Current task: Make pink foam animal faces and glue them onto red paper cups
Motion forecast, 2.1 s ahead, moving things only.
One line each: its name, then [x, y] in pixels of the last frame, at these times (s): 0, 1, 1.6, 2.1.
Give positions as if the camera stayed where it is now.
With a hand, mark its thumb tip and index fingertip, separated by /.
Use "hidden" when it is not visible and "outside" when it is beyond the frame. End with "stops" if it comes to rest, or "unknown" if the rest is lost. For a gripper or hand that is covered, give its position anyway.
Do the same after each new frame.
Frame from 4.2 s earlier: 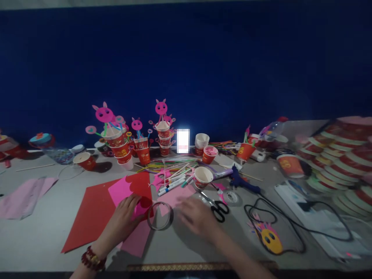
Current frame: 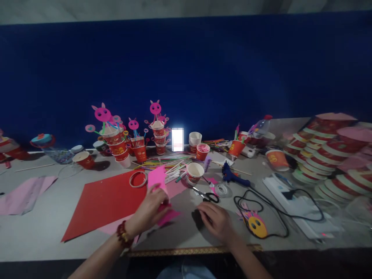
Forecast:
bright pink foam sheet: [159, 190] [170, 198] [166, 190] [166, 190]
small clear tape roll: [223, 190] [210, 195] [175, 218] [173, 218]
left hand: [168, 205]/[165, 206] [165, 229]/[171, 222] [165, 229]/[169, 212] [169, 225]/[171, 210]
right hand: [204, 212]/[196, 209] [208, 201]/[207, 187] [177, 227]/[174, 206] [179, 229]/[172, 206]

